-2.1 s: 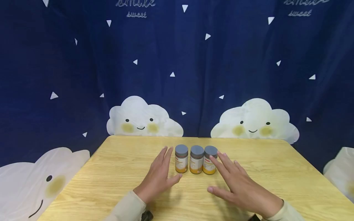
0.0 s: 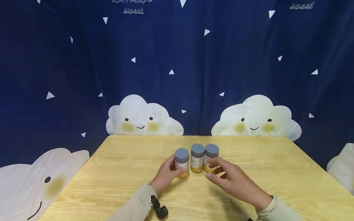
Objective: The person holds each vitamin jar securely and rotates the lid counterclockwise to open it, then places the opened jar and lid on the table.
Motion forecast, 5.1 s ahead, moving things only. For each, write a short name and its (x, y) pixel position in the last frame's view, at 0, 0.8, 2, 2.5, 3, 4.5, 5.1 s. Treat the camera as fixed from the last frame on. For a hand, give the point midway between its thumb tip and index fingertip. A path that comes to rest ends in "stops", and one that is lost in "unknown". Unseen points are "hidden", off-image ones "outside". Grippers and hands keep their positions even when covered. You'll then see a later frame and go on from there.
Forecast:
vitamin jar with white and orange label: (182, 167) (189, 184) (191, 184) stops
gray lid with orange inside: (181, 154) (189, 169) (198, 172) (199, 173) (201, 174) stops
left hand: (186, 161) (192, 176) (197, 183) stops
right hand: (207, 168) (188, 165) (197, 173) (197, 175) (199, 176) (201, 172) (200, 175)

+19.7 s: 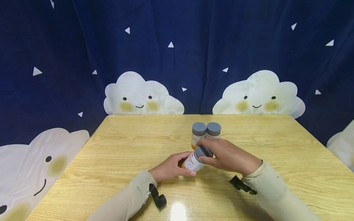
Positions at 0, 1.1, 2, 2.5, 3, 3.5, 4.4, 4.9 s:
vitamin jar with white and orange label: (194, 163) (194, 163) (194, 162) (193, 161) (194, 161) (194, 160) (194, 159) (188, 152)
gray lid with orange inside: (204, 153) (204, 153) (207, 151) (208, 150) (211, 149) (216, 143) (219, 148) (216, 156)
left hand: (198, 165) (198, 164) (198, 164) (198, 164) (198, 164) (197, 162) (198, 162) (192, 155)
right hand: (198, 153) (198, 154) (201, 152) (203, 153) (205, 151) (211, 146) (216, 150) (217, 158)

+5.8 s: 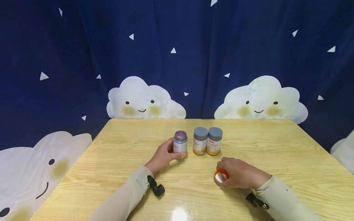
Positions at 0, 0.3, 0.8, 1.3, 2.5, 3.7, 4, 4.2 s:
left hand: (184, 146) (183, 144) (182, 144) (179, 142) (195, 119) (204, 140) (204, 142) (203, 145)

